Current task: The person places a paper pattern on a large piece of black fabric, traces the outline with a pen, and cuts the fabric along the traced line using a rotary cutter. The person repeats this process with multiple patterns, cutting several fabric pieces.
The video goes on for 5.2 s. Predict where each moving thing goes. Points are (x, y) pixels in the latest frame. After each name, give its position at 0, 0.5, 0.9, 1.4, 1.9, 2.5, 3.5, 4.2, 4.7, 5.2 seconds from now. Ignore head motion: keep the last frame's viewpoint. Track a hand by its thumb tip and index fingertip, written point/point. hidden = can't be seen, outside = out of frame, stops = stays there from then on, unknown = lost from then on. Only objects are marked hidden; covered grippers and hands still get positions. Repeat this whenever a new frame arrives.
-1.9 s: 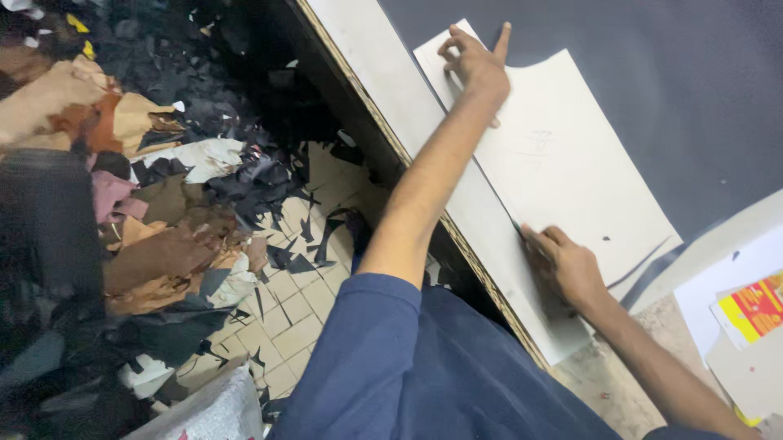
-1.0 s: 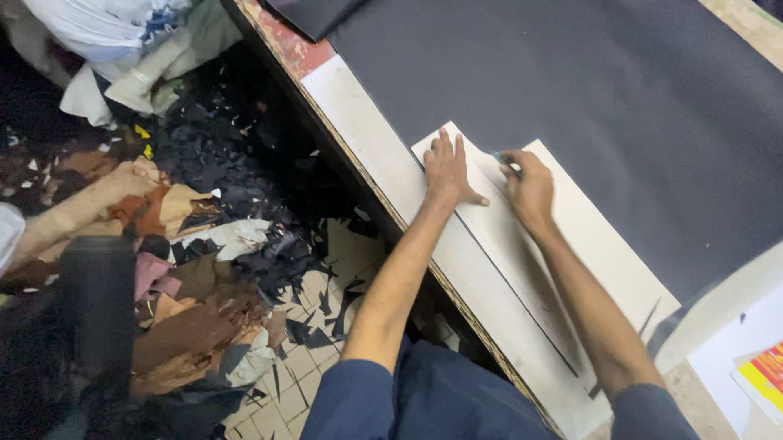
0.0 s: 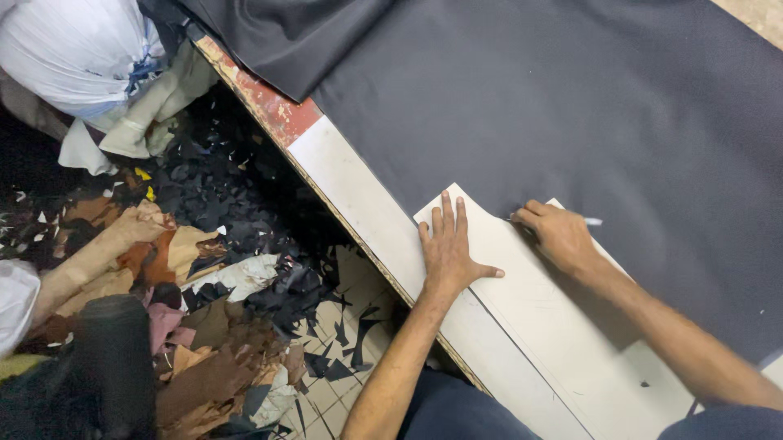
narrow cream paper pattern: (557, 324) (557, 324) (557, 324) (557, 324) (557, 324) (557, 324) (557, 324) (557, 324) (590, 260) (629, 139)
teal cutting knife: (563, 220) (601, 168) (605, 166) (626, 265) outside outside (432, 228) outside outside outside
left hand: (505, 278)/(456, 199) (504, 274)/(457, 200) (502, 268)/(457, 195) (490, 259)/(449, 186) (492, 253)/(451, 180) (461, 197)/(458, 201) (523, 251)/(513, 240) (461, 267)/(510, 211) (492, 166)/(490, 157) (511, 103)/(506, 90)
right hand: (532, 229)/(516, 217) (582, 195)/(562, 190) (586, 185)/(566, 180) (594, 239)/(587, 223) (757, 422)/(751, 396) outside/(610, 433) (433, 229)/(444, 225) outside (660, 408)/(681, 434) (649, 384)/(679, 404)

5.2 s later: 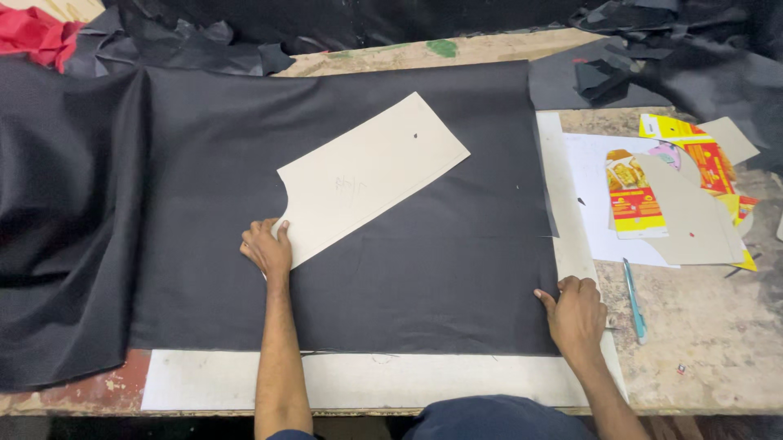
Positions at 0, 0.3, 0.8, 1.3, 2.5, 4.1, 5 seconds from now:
narrow cream paper pattern: (365, 181) (369, 181) (370, 180) (360, 182) (510, 208) outside outside
large black fabric sheet: (245, 196) (245, 196) (245, 196) (245, 196) (245, 196) (245, 196) (261, 191)
narrow black fabric panel: (434, 296) (407, 290) (368, 298) (514, 156) (630, 65) stops
left hand: (287, 219)/(276, 215) (286, 223)/(276, 219) (286, 225)/(277, 221) (285, 228)/(274, 225) (516, 306)/(518, 292) (170, 371)/(148, 386) (158, 310)/(144, 313)
right hand: (538, 293)/(563, 285) (507, 299)/(520, 297) (409, 303)/(423, 291) (581, 134)/(561, 112) (556, 305)/(566, 273) (643, 290)/(644, 284) (537, 202)/(545, 176)

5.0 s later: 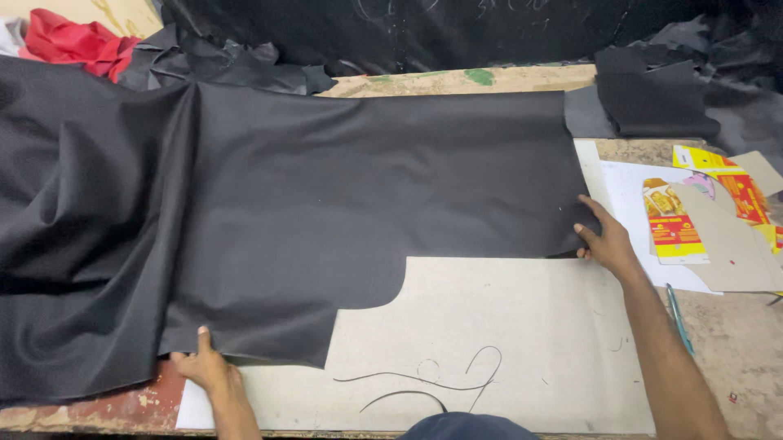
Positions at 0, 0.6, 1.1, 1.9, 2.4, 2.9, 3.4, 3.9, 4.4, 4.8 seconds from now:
wide cream paper pattern: outside outside outside outside outside outside outside outside outside (503, 265)
large black fabric sheet: (306, 208) (324, 246) (340, 238) (306, 252) stops
left hand: (200, 323)/(184, 326) (131, 372)/(97, 367) (377, 314)/(369, 280) (443, 171)/(440, 139) (505, 300)/(506, 258) (520, 240)/(509, 203) (463, 370)/(443, 344) outside (649, 384)/(614, 346) (419, 309)/(408, 295)
right hand: (576, 225)/(582, 201) (621, 320)/(613, 298) (508, 351)/(512, 315) (558, 172)/(571, 147) (618, 347)/(599, 329) (588, 436)/(589, 409) outside outside (763, 280)/(759, 262) (551, 390)/(535, 372)

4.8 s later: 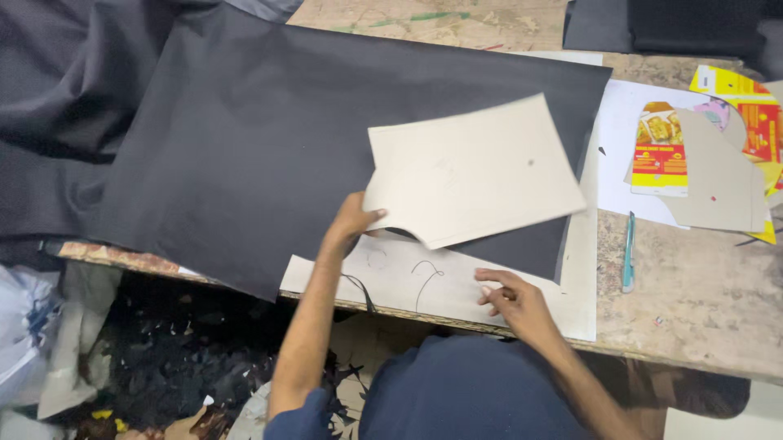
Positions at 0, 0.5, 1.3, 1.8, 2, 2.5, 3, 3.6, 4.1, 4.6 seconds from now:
wide cream paper pattern: (471, 174) (471, 191) (467, 193) (466, 192) (467, 192) (464, 192) stops
left hand: (388, 208)/(383, 197) (385, 184)/(377, 172) (395, 243)/(378, 192) (400, 241)/(388, 187) (403, 243)/(390, 189) (402, 242)/(390, 191) (401, 242)/(389, 189) (399, 244)/(387, 191) (492, 256)/(503, 215) (536, 254)/(572, 181)
right hand: (489, 289)/(480, 274) (546, 283)/(551, 269) (548, 283)/(554, 274) (544, 285)/(553, 273) (544, 283)/(553, 272) (544, 284)/(553, 272) (543, 283)/(551, 271) (541, 285)/(550, 273) (539, 283)/(545, 277) (540, 286)/(544, 279)

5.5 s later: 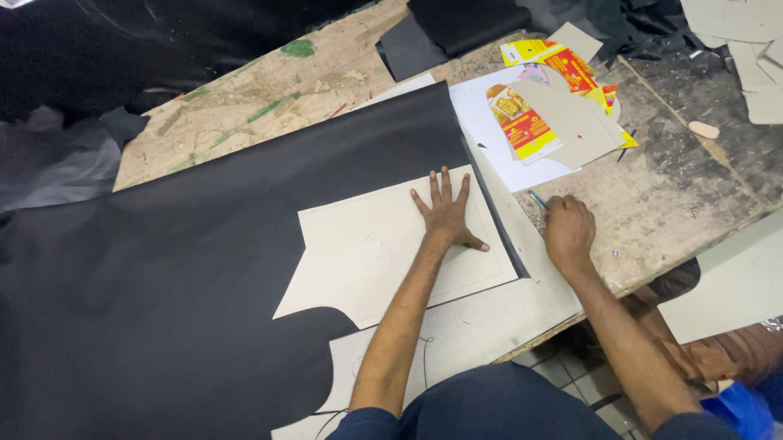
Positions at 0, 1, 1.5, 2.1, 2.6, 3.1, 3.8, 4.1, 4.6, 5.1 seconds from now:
teal cutting knife: (542, 204) (483, 173) (545, 316) (531, 200) (323, 198) (368, 190) (536, 191) (549, 172) (314, 237) (327, 237)
thin black fabric strip: hidden (502, 233) (502, 233) (514, 211) (501, 207) (501, 207) (498, 180) (517, 174) (528, 185) (528, 185)
left hand: (486, 254)/(465, 175) (489, 256)/(468, 177) (485, 255)/(464, 176) (378, 236)/(333, 213) (389, 247)/(322, 220) (393, 248)/(320, 220) (386, 248)/(316, 218) (340, 223)/(331, 221) (380, 200)/(387, 199) (399, 216)/(390, 207)
right hand: (547, 210)/(552, 206) (479, 180)/(478, 163) (542, 320)/(536, 298) (530, 205)/(521, 188) (305, 207)/(297, 202) (352, 198)/(333, 194) (519, 184)/(508, 179) (547, 189)/(540, 180) (319, 240)/(322, 228) (329, 236)/(335, 233)

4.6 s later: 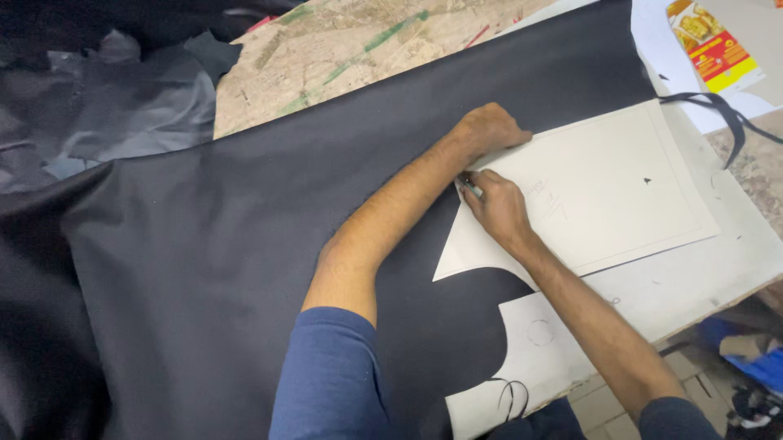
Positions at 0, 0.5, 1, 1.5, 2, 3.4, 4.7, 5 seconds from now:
wide cream paper pattern: (581, 196) (581, 196) (581, 196) (581, 196) (581, 196) (581, 196) (412, 155) (392, 150)
teal cutting knife: (471, 186) (480, 186) (484, 248) (435, 342) (490, 279) (751, 208) (767, 168) (767, 168)
left hand: (517, 143)/(522, 142) (548, 161)/(526, 151) (541, 161)/(540, 152) (509, 167)/(536, 145) (465, 223)/(532, 153) (462, 189)/(487, 162) (354, 228)/(339, 234) (349, 228)/(336, 237)
right hand: (466, 190)/(467, 175) (467, 185)/(472, 182) (471, 225)/(474, 214) (430, 312)/(435, 301) (460, 293)/(452, 285) (753, 216)/(758, 193) (636, 179)/(663, 161) (630, 169)/(643, 171)

